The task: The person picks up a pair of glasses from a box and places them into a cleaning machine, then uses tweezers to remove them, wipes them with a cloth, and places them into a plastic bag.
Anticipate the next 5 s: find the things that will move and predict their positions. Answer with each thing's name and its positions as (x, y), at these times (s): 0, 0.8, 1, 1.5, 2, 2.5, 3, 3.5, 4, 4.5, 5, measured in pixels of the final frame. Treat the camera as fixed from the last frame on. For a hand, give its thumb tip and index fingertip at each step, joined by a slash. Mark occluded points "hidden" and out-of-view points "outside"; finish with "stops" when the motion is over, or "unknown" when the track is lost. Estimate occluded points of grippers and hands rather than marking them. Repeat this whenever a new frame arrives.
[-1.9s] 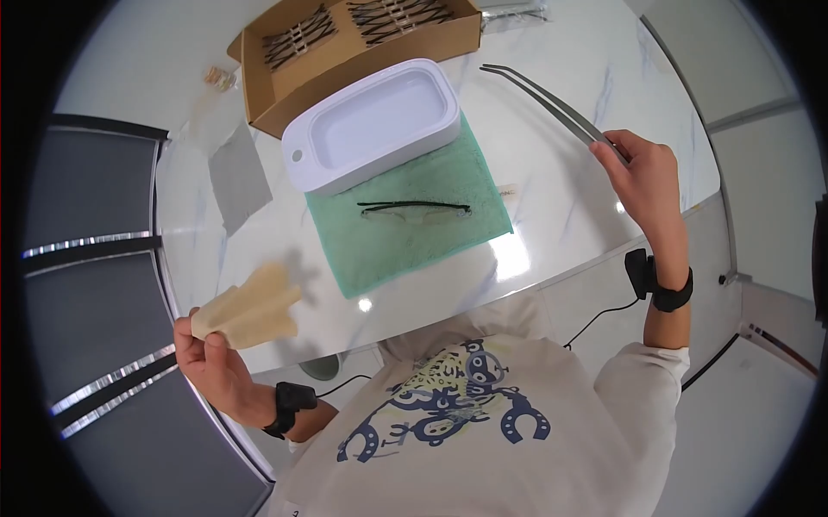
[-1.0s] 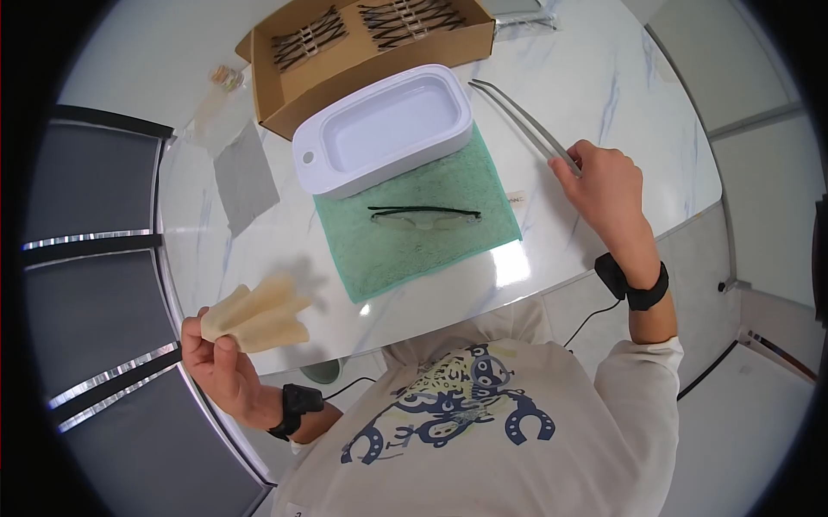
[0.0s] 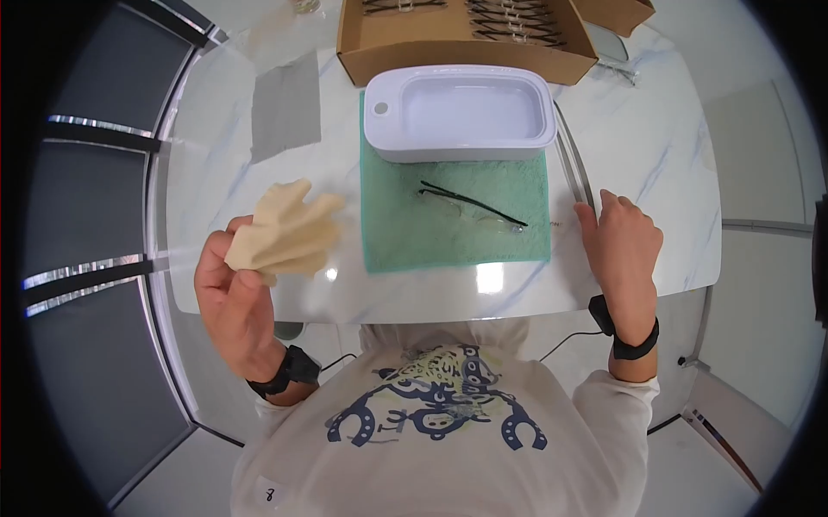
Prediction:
beige cleaning cloth: (285, 235) (312, 284) (311, 274) (317, 255) (337, 241) (329, 246) (345, 267) (422, 269) (422, 242) (437, 266) (431, 275)
rimless glasses with black arms: (472, 209) (472, 209) (472, 209) (472, 209) (462, 214) (463, 212) (481, 207) (477, 214) (472, 217) (490, 246) (507, 239)
left hand: (246, 271)/(247, 251) (290, 304)/(284, 292) (287, 293)/(282, 283) (296, 277)/(290, 260) (322, 261)/(318, 242) (317, 264)/(311, 248) (331, 283)/(329, 268) (407, 278)/(408, 257) (372, 252)/(404, 207) (390, 281)/(392, 267) (389, 281)/(395, 274)
right hand: (583, 209)/(605, 220) (563, 219)/(571, 217) (530, 210)/(536, 210) (505, 219)/(511, 219) (494, 215)/(505, 215) (494, 222)/(505, 215) (522, 220)/(521, 217) (528, 241)/(529, 233) (522, 245)/(531, 250) (523, 261)/(524, 254) (517, 258)/(518, 254)

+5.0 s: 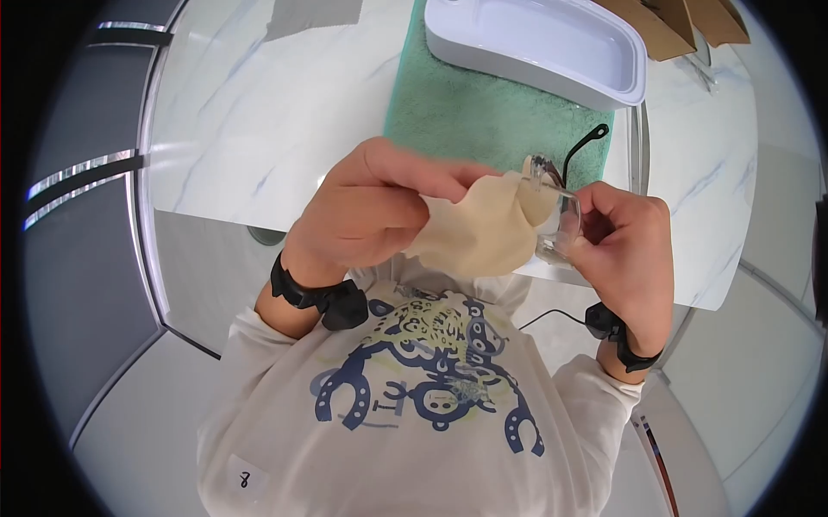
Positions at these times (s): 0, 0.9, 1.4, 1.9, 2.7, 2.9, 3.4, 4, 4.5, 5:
beige cleaning cloth: (481, 225) (480, 187) (482, 200) (482, 168) (511, 231) (505, 228) (540, 227) (502, 186) (511, 179) (480, 141)
rimless glasses with black arms: (554, 200) (494, 226) (486, 205) (508, 186) (539, 264) (529, 251) (562, 249) (525, 231) (548, 229) (512, 194)
left hand: (416, 216)/(434, 212) (452, 175)/(413, 150) (487, 199)/(433, 158) (492, 197)/(440, 141) (502, 258)/(428, 194) (490, 253)/(421, 201) (530, 253)/(457, 192) (506, 223)/(419, 158) (473, 180)/(432, 137) (469, 131)/(438, 111)
right hand: (571, 229)/(574, 224) (537, 233)/(543, 227) (542, 227)/(548, 222) (567, 206)/(573, 200) (645, 135)/(620, 63) (616, 194)/(613, 140) (581, 243)/(569, 237) (552, 249)/(550, 256) (637, 238)/(624, 244) (549, 261)/(567, 259)

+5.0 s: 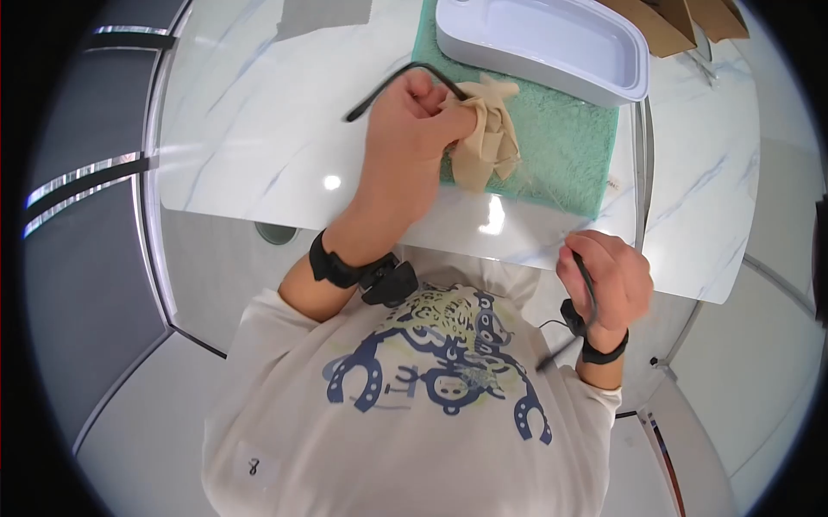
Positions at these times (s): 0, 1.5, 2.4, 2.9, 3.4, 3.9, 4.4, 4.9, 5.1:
beige cleaning cloth: (484, 132) (507, 123) (512, 135) (481, 121) (465, 152) (528, 149) (538, 156) (515, 136) (532, 145)
rimless glasses with black arms: (515, 178) (552, 146) (549, 159) (543, 152) (551, 140) (549, 116) (536, 123) (477, 103) (500, 97)
left hand: (473, 122)/(443, 104) (523, 99)/(473, 75) (514, 114)/(479, 75) (451, 104)/(434, 70) (422, 124)/(431, 117) (513, 165)/(488, 124) (544, 172)/(516, 123) (522, 126)/(491, 85) (531, 140)/(505, 88)
right hand: (553, 246)/(569, 242) (617, 218)/(628, 215) (611, 211)/(620, 204) (617, 214)/(627, 207) (614, 209)/(622, 202) (605, 191)/(620, 182) (567, 220)/(573, 208) (538, 213)/(539, 178) (546, 204)/(547, 166)

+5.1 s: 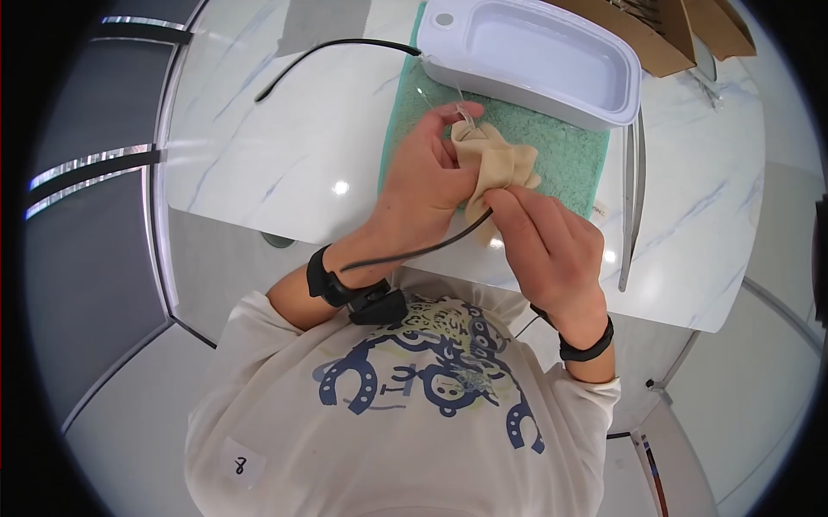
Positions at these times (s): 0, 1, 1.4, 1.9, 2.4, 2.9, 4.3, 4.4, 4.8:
beige cleaning cloth: (494, 165) (491, 169) (490, 169) (491, 159) (497, 190) (469, 155) (359, 143) (369, 144) (433, 158)
rimless glasses with black arms: (458, 119) (450, 126) (454, 128) (442, 122) (449, 135) (484, 116) (340, 146) (350, 144) (408, 158)
left hand: (490, 161)/(472, 108) (495, 169)/(486, 109) (487, 178)/(487, 122) (492, 166)/(485, 125) (492, 180)/(497, 130) (460, 153)/(462, 101) (349, 136)/(348, 104) (357, 135)/(354, 101) (421, 151)/(430, 113)
right hand: (502, 227)/(498, 188) (525, 240)/(516, 212) (522, 236)/(520, 219) (523, 233)/(516, 201) (532, 240)/(528, 212) (532, 242)/(525, 219) (424, 216)/(400, 198) (431, 219)/(408, 201) (498, 233)/(492, 217)

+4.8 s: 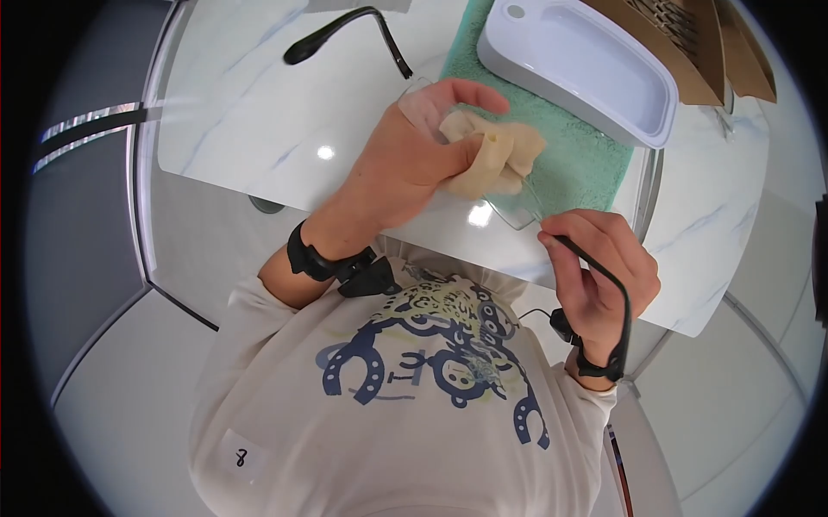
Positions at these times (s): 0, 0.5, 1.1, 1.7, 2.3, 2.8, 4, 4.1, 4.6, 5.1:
beige cleaning cloth: (494, 153) (373, 98) (314, 90) stops
rimless glasses with black arms: (474, 150) (572, 174) (516, 163) (519, 188) (613, 230) (617, 267) (619, 243) (629, 250) (672, 269) (618, 240)
left hand: (489, 146)/(495, 107) (356, 95)/(382, 43) (284, 68)/(274, 25) (487, 61)/(507, 32) (558, 181)/(587, 169) (554, 221)/(604, 225) (592, 196)/(620, 177) (600, 208)/(628, 187) (633, 230)/(661, 217) (581, 204)/(623, 195)
right hand: (550, 236)/(554, 224) (601, 260)/(611, 256) (575, 244)/(578, 235) (567, 266)/(574, 259) (663, 276)/(662, 269) (661, 277)/(673, 264) (637, 275)/(636, 262) (646, 273)/(645, 262) (692, 289)/(695, 276) (643, 262)/(636, 255)

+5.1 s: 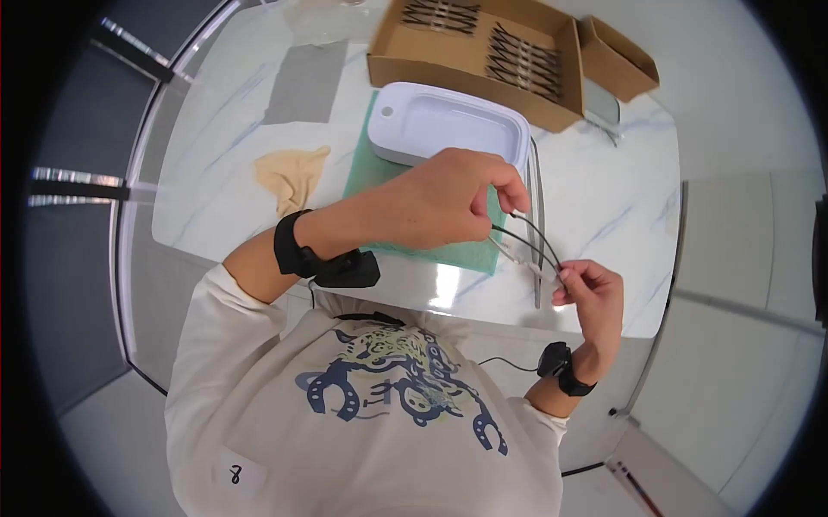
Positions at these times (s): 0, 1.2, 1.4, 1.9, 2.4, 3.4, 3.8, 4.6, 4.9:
rimless glasses with black arms: (528, 251) (557, 221) (561, 219) (575, 229) (568, 230) (560, 236) (555, 239) (528, 264) (536, 271)
clear plastic bag: (330, 23) (330, 23) (330, 23) (330, 23) (348, 5) outside outside hidden hidden
left hand: (482, 223)/(511, 212) (296, 22)/(302, 15) (319, 16)/(329, 5) (331, 39)/(347, 27) (338, 25)/(338, 24) (335, 21)/(339, 19) outside outside (334, 143)/(334, 131)
right hand: (563, 268)/(557, 266) (579, 244)/(571, 240) (586, 240)/(577, 239) (593, 253)/(588, 249) (589, 250)/(583, 247) (584, 255)/(580, 251) (582, 258)/(578, 256) (562, 287)/(561, 282) (555, 298)/(554, 291)

